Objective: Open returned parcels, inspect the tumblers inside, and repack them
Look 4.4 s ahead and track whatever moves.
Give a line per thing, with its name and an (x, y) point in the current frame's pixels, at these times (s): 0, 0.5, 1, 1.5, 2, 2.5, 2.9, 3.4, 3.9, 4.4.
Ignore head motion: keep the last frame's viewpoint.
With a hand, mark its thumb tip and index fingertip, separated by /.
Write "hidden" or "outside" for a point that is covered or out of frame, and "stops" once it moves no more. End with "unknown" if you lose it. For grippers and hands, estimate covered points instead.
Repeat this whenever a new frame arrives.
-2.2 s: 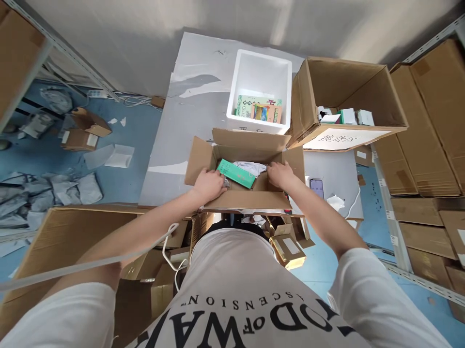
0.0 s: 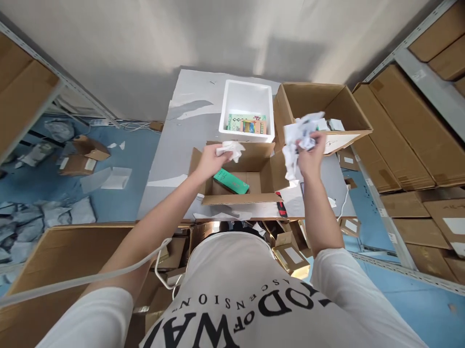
brown shipping carton with white label: (238, 174) (238, 174) (238, 174) (241, 181) (236, 172) (230, 160) (225, 155) stops
green and white tumbler box: (232, 182) (232, 182) (232, 182) (228, 184) (225, 166) (269, 201) (249, 204) (248, 206) (238, 197) (245, 199)
large crumpled packing paper: (300, 138) (307, 170) (287, 183) stops
small crumpled packing paper: (232, 150) (297, 155) hidden hidden hidden (278, 165) stops
left hand: (236, 155)/(235, 153) (297, 154)/(299, 142) (251, 168)/(252, 158) (239, 212)/(229, 201) (237, 199)/(225, 193) (227, 184)/(219, 172) (233, 214)/(227, 205) (233, 217)/(225, 199) (241, 205)/(244, 186) (250, 209)/(247, 188)
right hand: (298, 145)/(300, 135) (295, 178)/(302, 175) (287, 194)/(294, 189) (217, 178)/(217, 171) (227, 172)/(227, 159) (274, 210)/(281, 195) (255, 210)/(261, 197) (264, 212)/(265, 201) (250, 206)/(243, 202) (250, 204)/(254, 196)

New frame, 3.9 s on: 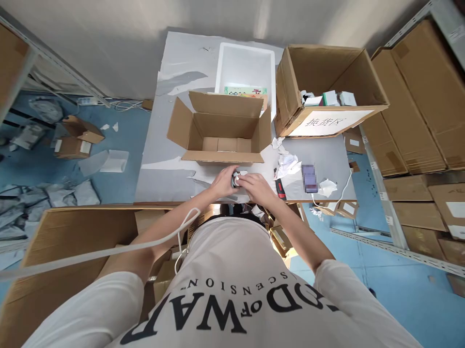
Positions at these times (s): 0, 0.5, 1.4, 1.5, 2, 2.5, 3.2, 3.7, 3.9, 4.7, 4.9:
green and white tumbler box: (234, 180) (241, 182) (240, 181) (241, 181) (235, 184) (209, 182) stops
light blue tumbler: hidden hidden (247, 178) (247, 175) (251, 157) (253, 150) (249, 144) (252, 146) (257, 149) (250, 161) (252, 164)
left hand: (238, 188)/(240, 168) (246, 192)/(244, 170) (246, 191)/(243, 176) (245, 192)/(242, 175) (242, 202)/(231, 168) (241, 183)/(242, 172) (232, 168)/(256, 172) (253, 178)/(243, 167) (262, 183)/(241, 168) (252, 199)/(236, 181) (249, 204)/(233, 183)
right hand: (246, 188)/(238, 185) (246, 187)/(251, 179) (249, 183)/(249, 176) (249, 182)/(249, 175) (261, 132)/(266, 125) (275, 106)/(256, 105) (264, 113)/(255, 105) (273, 107)/(273, 92) (262, 115)/(267, 112) (268, 142)/(260, 125) (265, 145)/(265, 127)

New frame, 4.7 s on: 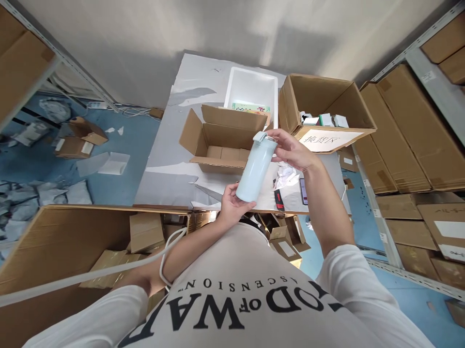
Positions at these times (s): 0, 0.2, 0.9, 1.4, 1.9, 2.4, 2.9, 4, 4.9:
brown shipping carton with white label: (222, 142) (222, 142) (222, 142) (222, 142) (222, 142) (222, 142) (222, 142) (222, 142) (236, 166)
green and white tumbler box: (211, 189) (211, 189) (235, 191) (237, 190) (238, 192) (238, 190) (267, 172) (303, 115) hidden
light blue tumbler: (256, 168) (257, 171) (255, 183) (244, 185) hidden hidden hidden hidden hidden
left hand: (255, 203)/(240, 187) (252, 209)/(237, 188) (245, 199)/(241, 181) (246, 197)/(241, 182) (243, 198)/(240, 182) (244, 201)/(240, 181) (237, 202)/(235, 179) (207, 182)/(200, 177) (207, 171)/(201, 170)
right hand: (274, 151)/(266, 137) (271, 154)/(270, 139) (266, 189)/(273, 176) (246, 188)/(250, 179) (242, 194)/(246, 185) (242, 199)/(246, 188) (280, 177)/(282, 166) (301, 103)/(303, 108) (268, 174)/(268, 176)

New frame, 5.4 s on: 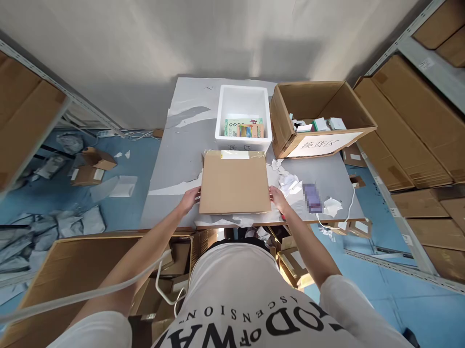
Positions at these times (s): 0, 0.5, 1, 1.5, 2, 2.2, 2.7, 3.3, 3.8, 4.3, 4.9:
brown shipping carton with white label: (235, 184) (236, 182) (236, 169) (237, 167) (245, 174) (243, 180) (241, 181) (237, 179) (235, 179) (240, 179) (242, 180)
red and black utility knife: (283, 216) (283, 216) (283, 216) (283, 216) (283, 216) (283, 216) (284, 204) (243, 174) (226, 174) (286, 176) (293, 198)
left hand: (202, 190)/(205, 188) (209, 210)/(206, 201) (208, 165)/(204, 172) (211, 156)/(206, 164) (221, 162)/(215, 172) (220, 171)/(215, 180) (226, 188)/(229, 188) (228, 194)/(231, 186) stops
right hand: (270, 189)/(266, 191) (266, 207)/(266, 197) (269, 160)/(270, 171) (266, 154)/(268, 164) (276, 166)/(274, 177) (271, 168)/(272, 177) (276, 200)/(288, 200) (259, 183)/(248, 174) (238, 176)/(222, 176) (300, 175)/(280, 175) (294, 201)/(295, 198)

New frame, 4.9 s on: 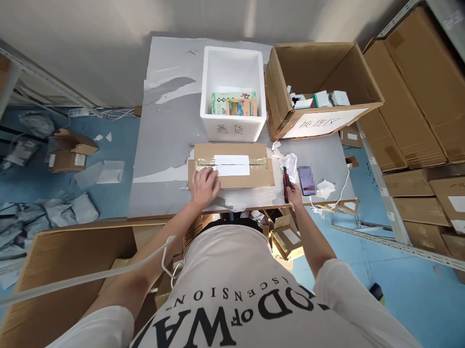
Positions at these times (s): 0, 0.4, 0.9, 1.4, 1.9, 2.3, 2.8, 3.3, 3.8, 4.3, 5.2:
brown shipping carton with white label: (232, 166) (232, 167) (218, 149) (406, 289) (294, 261) (286, 246) hidden hidden hidden hidden hidden
narrow taped cardboard parcel: hidden hidden hidden hidden hidden hidden hidden hidden (150, 329) (150, 329) (163, 307)
left hand: (219, 183)/(219, 173) (210, 180)/(192, 167) (147, 172)/(167, 140) (333, 249)/(340, 219) (275, 243)/(279, 238) (280, 234)/(285, 222) (242, 193)/(238, 177) (137, 262)/(104, 256) outside outside (159, 333)/(166, 323)
right hand: (288, 186)/(288, 182) (277, 185)/(279, 178) (283, 188)/(274, 176) outside (306, 297)/(294, 290) (315, 286)/(318, 296) (307, 183)/(323, 177) (210, 177)/(205, 157) (135, 242)/(132, 214) (101, 284)/(105, 261) (168, 293)/(165, 276)

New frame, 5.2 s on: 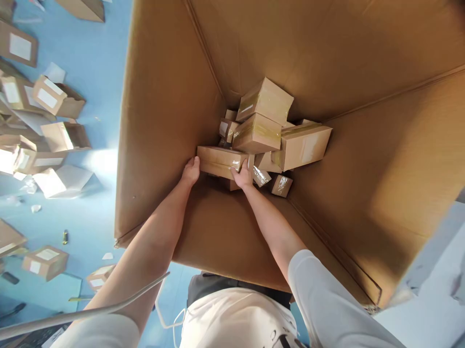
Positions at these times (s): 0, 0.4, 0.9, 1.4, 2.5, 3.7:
narrow taped cardboard parcel: (221, 162) (229, 162) (279, 122) (279, 122) hidden hidden
left hand: (197, 157)/(200, 156) (205, 157)/(206, 166) (243, 130)/(239, 140) (251, 138)/(248, 116) unknown
right hand: (232, 168)/(247, 159) (244, 174)/(252, 162) (302, 150)/(312, 129) (282, 152)/(294, 139) (379, 311)/outside outside

